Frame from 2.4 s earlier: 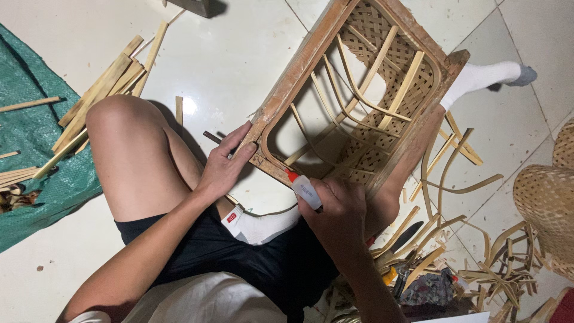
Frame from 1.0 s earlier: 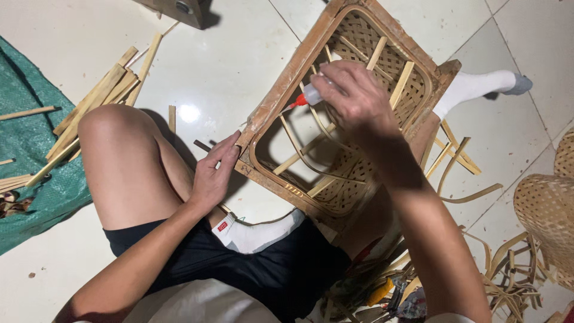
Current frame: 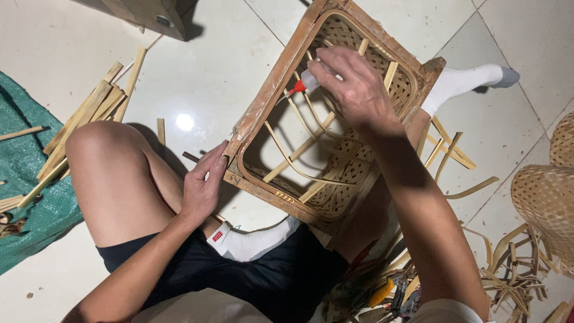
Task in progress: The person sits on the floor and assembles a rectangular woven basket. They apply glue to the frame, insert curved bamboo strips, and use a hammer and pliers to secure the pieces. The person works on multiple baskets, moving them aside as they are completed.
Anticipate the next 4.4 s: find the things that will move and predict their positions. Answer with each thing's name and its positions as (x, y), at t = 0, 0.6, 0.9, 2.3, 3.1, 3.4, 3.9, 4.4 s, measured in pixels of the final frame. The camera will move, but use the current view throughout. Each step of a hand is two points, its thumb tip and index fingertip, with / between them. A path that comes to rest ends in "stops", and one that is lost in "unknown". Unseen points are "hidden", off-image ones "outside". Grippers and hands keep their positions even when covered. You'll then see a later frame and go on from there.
woven basket in wooden mold frame: (330, 115) (331, 112) (331, 111) (323, 123) stops
small glue bottle with red cap: (309, 82) (310, 68) (310, 70) (337, 32) (357, 11) (351, 12) outside (389, 45)
right hand: (319, 81)/(311, 64) (321, 65)/(311, 50) (333, 60)/(312, 53) (353, 30)/(342, 12) (371, 3)/outside (369, 4)/outside outside (391, 59)/(402, 35)

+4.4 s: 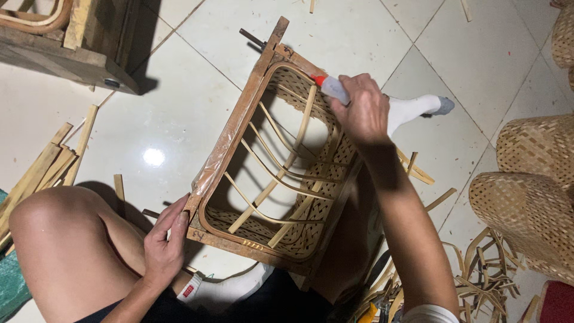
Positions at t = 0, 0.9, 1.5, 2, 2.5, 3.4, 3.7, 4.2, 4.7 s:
small glue bottle with red cap: (333, 88) (336, 93) (359, 110) (364, 119) (385, 148) (353, 184) (341, 197) (334, 219) (330, 217)
left hand: (183, 216)/(186, 198) (182, 216)/(184, 198) (179, 215)/(180, 197) (175, 215)/(177, 199) (173, 215)/(175, 198) (167, 212)/(170, 195) (173, 211)/(176, 195) stops
right hand: (337, 100)/(343, 78) (342, 109)/(347, 86) (361, 124)/(368, 104) (368, 130)/(375, 110) (380, 162)/(383, 157) (355, 195)/(346, 183) (351, 201)/(336, 201) (342, 220)/(329, 217) (336, 218)/(323, 225)

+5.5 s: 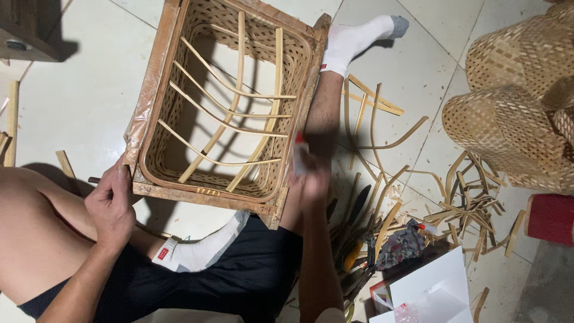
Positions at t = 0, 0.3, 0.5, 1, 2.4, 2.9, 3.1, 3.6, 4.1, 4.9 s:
small glue bottle with red cap: (300, 154) (289, 180) (287, 179) (283, 205) (280, 218) (281, 220) (285, 221) (271, 216) (261, 214) (244, 208)
left hand: (123, 169)/(124, 154) (121, 167)/(124, 153) (121, 168)/(123, 154) (120, 168)/(124, 153) (155, 183)/(136, 155) (157, 183)/(136, 155) (156, 184)/(137, 154) (156, 185)/(135, 154) (158, 185)/(134, 154) (162, 185)/(138, 155)
right hand: (304, 150)/(293, 153) (294, 180)/(284, 180) (293, 175)/(284, 176) (288, 204)/(278, 208) (279, 227)/(287, 209) (282, 229)/(288, 210) (283, 231)/(290, 212) (271, 228)/(277, 208) (263, 224)/(267, 205) (244, 216)/(248, 199)

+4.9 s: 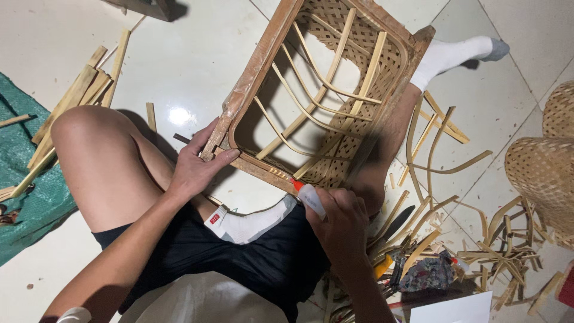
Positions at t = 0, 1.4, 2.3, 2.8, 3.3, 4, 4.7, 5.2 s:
small glue bottle with red cap: (309, 197) (271, 182) (253, 91) (346, 34) (343, 53) (292, 44) (305, 20) outside
left hand: (236, 154)/(219, 120) (228, 143)/(222, 123) (216, 137)/(219, 121) (215, 137)/(219, 120) (208, 142)/(213, 125) (209, 142)/(214, 125) (209, 141)/(215, 125) (206, 145)/(211, 130)
right hand: (307, 205)/(317, 190) (284, 191)/(289, 174) (293, 95)/(268, 83) (353, 57)/(354, 30) (346, 59)/(343, 49) (300, 56)/(290, 39) (318, 34)/(301, 18) (329, 4)/outside

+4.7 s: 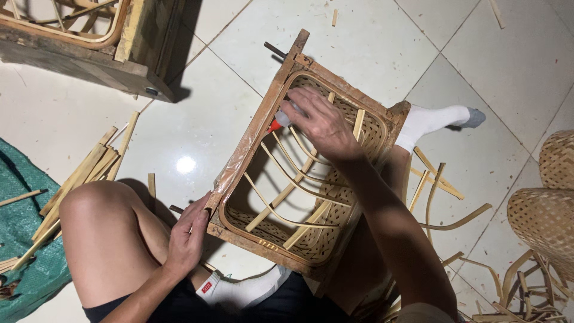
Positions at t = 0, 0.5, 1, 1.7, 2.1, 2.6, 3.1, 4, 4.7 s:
woven basket in wooden mold frame: (303, 169) (301, 171) (297, 172) (296, 168) (300, 171) (297, 167) (295, 173) (303, 173) (312, 158)
small glue bottle with red cap: (283, 118) (300, 88) (369, 127) (382, 122) (394, 134) (419, 209) (422, 199) (419, 188) (419, 188)
left hand: (204, 213)/(210, 195) (201, 216)/(207, 198) (197, 155)/(212, 161) (237, 142)/(242, 139) (235, 143)/(236, 145) (236, 85)/(249, 103) (255, 78)/(261, 96) (278, 27)/(289, 46) (209, 184)/(205, 182)
right hand: (302, 113)/(284, 102) (310, 86)/(301, 70) (371, 126)/(376, 124) (389, 129)/(395, 115) (402, 143)/(408, 125) (410, 210)/(413, 211) (408, 196)/(419, 195) (404, 128)/(380, 117) (332, 259)/(343, 243)

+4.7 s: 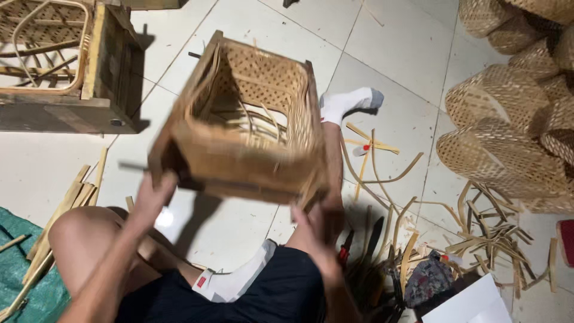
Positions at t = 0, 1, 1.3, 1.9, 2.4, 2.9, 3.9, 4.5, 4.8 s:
woven basket in wooden mold frame: (244, 121) (242, 144) (238, 137) (235, 139) (234, 145) (232, 148) (229, 141) stops
dark-bladed knife: (374, 237) (374, 237) (374, 237) (374, 237) (373, 227) (386, 225) (260, 201) (285, 209) (280, 211)
left hand: (174, 172)/(173, 176) (183, 180)/(153, 152) (192, 170)/(174, 160) (243, 220)/(235, 196) (237, 220)/(229, 195) (253, 230)/(251, 200) (255, 225)/(261, 200) (258, 224)/(260, 200) (260, 223)/(261, 196)
right hand: (295, 208)/(300, 193) (276, 314)/(270, 295) (264, 321)/(260, 307) (258, 318)/(258, 315) (370, 238)/(373, 238) (379, 239)/(383, 239) (281, 216)/(278, 212) (298, 230)/(292, 210) (290, 230)/(286, 210)

